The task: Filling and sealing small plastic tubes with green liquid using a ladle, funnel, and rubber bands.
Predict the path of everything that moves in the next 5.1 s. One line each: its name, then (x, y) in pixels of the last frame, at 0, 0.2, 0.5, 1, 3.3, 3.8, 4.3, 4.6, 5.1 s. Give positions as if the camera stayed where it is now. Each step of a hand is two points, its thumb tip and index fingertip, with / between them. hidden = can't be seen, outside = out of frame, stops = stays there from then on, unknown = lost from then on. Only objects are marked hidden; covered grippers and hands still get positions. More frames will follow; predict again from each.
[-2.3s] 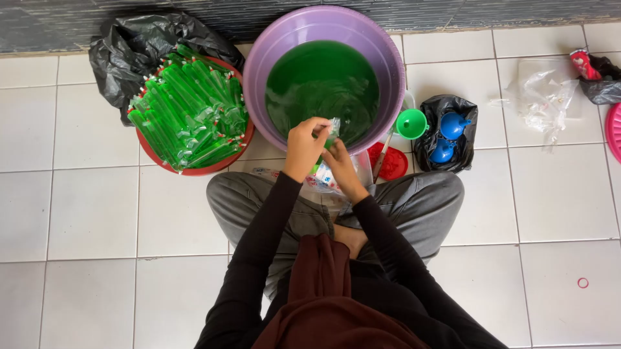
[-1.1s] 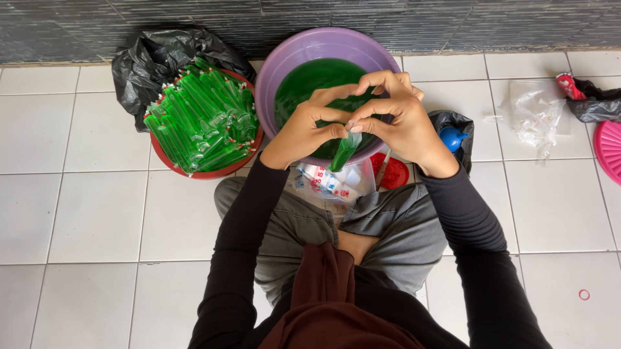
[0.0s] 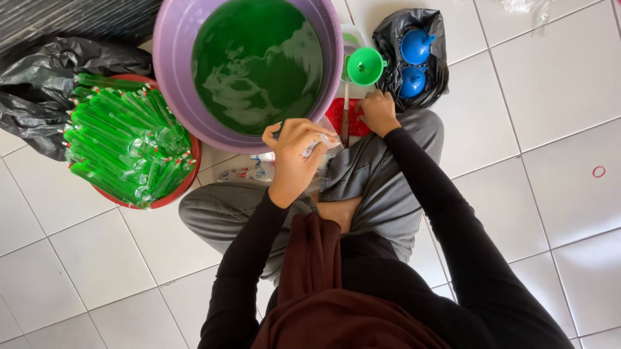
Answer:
clear plastic tube of green liquid: (325, 147) (321, 153) (307, 171) (261, 191) (303, 258) (293, 235) (301, 184) (271, 145) (262, 146)
red rubber band: hidden hidden hidden (273, 172) (373, 148) hidden hidden hidden hidden
left hand: (335, 138)/(331, 147) (333, 145)/(331, 152) (316, 160)/(314, 166) (272, 187)/(266, 193) (309, 255)/(309, 229) (295, 235)/(291, 226) (290, 182)/(283, 184) (273, 164)/(273, 168) (266, 164)/(264, 170)
right hand: (360, 117)/(364, 107) (364, 108)/(366, 107) (361, 105)/(365, 104) (283, 180)/(281, 176) (401, 164)/(382, 169) (357, 174)/(353, 183) (287, 177)/(284, 162) (286, 151)/(287, 148) (268, 159)/(278, 162)

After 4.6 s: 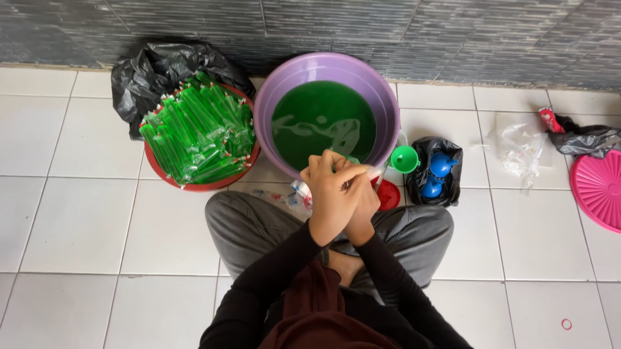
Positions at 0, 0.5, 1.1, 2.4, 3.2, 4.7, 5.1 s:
clear plastic tube of green liquid: (357, 167) (350, 165) (334, 172) (363, 183) (350, 201) (349, 210) (329, 161)
red rubber band: hidden hidden (349, 177) (380, 172) (362, 183) (352, 178) hidden
left hand: (369, 172)/(366, 175) (363, 170)/(359, 175) (324, 153)/(329, 157) (364, 177)/(364, 182) (356, 176)/(351, 166) (339, 173)/(340, 184) (325, 171)/(330, 180)
right hand: (354, 181)/(352, 182) (337, 182)/(341, 189) (379, 180)/(366, 191) (382, 164)/(380, 154) (353, 180)/(357, 181) (368, 167)/(360, 167) (351, 173)/(357, 146)

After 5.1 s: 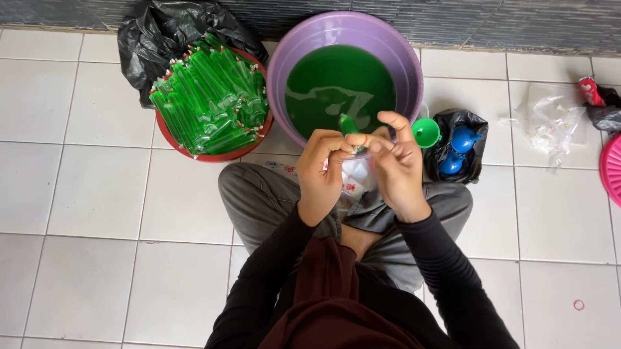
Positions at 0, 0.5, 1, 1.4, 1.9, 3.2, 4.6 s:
clear plastic tube of green liquid: (351, 132) (352, 167) (359, 169) (361, 179) (364, 182) (356, 161) hidden
left hand: (348, 143)/(353, 153) (368, 154)/(363, 138) (362, 152)/(364, 150) (362, 152)/(367, 160) (362, 153)/(367, 164) (357, 156)/(348, 160) (218, 89)/(203, 74)
right hand: (374, 146)/(382, 116) (381, 153)/(386, 135) (381, 161)/(382, 151) (375, 145)/(386, 156) (391, 152)/(403, 173) (361, 152)/(361, 155) (223, 81)/(224, 73)

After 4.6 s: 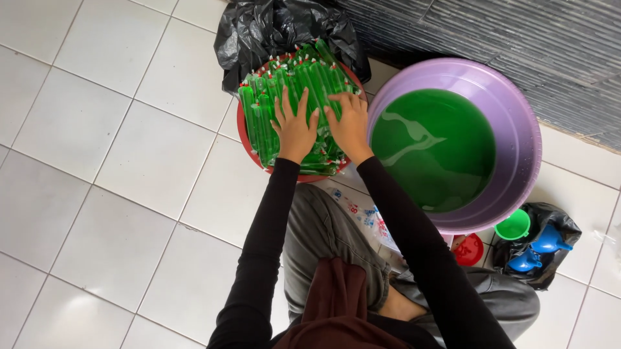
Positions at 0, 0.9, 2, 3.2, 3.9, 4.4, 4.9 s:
clear plastic tube of green liquid: hidden hidden (421, 260) (474, 255) (454, 271) (459, 288) (465, 284)
green funnel: (512, 224) (512, 224) (512, 224) (510, 222) (524, 274) (497, 272) (484, 261)
left hand: (316, 112)/(306, 91) (393, 232)/(395, 219) (423, 247)/(423, 249) (486, 267)/(481, 251) (474, 282)/(469, 268) (482, 291)/(484, 275) (473, 271)/(478, 241)
right hand: (327, 107)/(330, 98) (459, 243)/(460, 239) (424, 271)/(421, 262) (503, 234)/(504, 231) (536, 305)/(531, 301) (513, 300)/(509, 299) (511, 280)/(514, 268)

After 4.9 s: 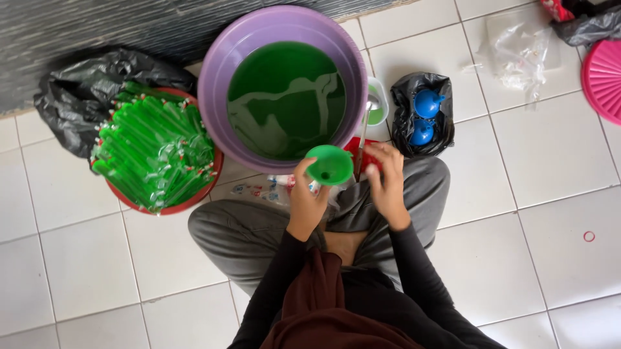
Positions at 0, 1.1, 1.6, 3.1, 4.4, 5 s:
clear plastic tube of green liquid: (327, 194) (296, 220) (284, 215) hidden (270, 190) (270, 190)
green funnel: (329, 166) (285, 195) (272, 188) (272, 138) (250, 151) (253, 152)
metal ladle with wooden handle: (365, 131) (323, 63) (299, 111) (317, 143) stops
left hand: (329, 179)/(310, 155) (290, 203)/(271, 181) (280, 201)/(258, 178) (279, 152)/(253, 139) (270, 161)/(230, 140) (272, 163)/(232, 141)
right hand: (367, 165)/(366, 153) (333, 107)/(342, 95) (321, 124)/(316, 131) (337, 206)/(337, 194) (329, 154)/(330, 162) (331, 156)/(333, 163)

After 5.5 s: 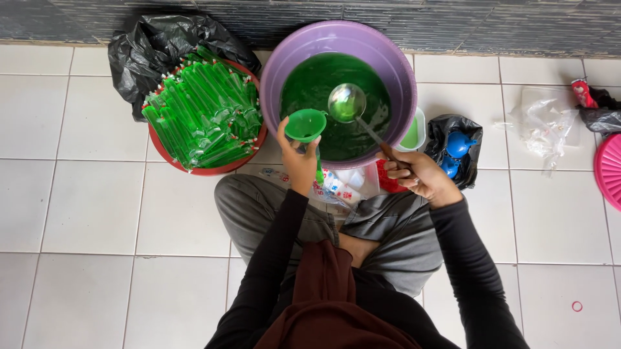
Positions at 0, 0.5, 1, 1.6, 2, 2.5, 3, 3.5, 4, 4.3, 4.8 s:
clear plastic tube of green liquid: (318, 169) (327, 169) (327, 158) (326, 161) (355, 166) (375, 179) (362, 164) (336, 160) stops
green funnel: (305, 126) (339, 114) (330, 110) (336, 115) (382, 126) (393, 146) (394, 133) (431, 129) (415, 139) stops
metal ladle with wooden handle: (366, 127) (379, 117) (389, 109) (373, 148) (437, 141) (413, 146) (406, 151) (397, 156) stops
left hand: (317, 137)/(286, 119) (346, 130)/(323, 99) (338, 129)/(313, 93) (344, 133)/(320, 95) (378, 145)/(367, 106) (379, 156)/(376, 129) (363, 150)/(349, 116) (341, 142)/(313, 115) (337, 136)/(320, 116) (342, 131)/(318, 109) (357, 122)/(346, 94)
right hand: (393, 150)/(388, 158) (420, 156)/(406, 166) (428, 154)/(412, 162) (372, 185)/(381, 178) (409, 180)/(415, 177) (415, 165)/(421, 164) (378, 155)/(408, 121) (414, 134)/(441, 131) (404, 161)/(429, 133) (335, 160)/(347, 142) (338, 139)/(338, 143)

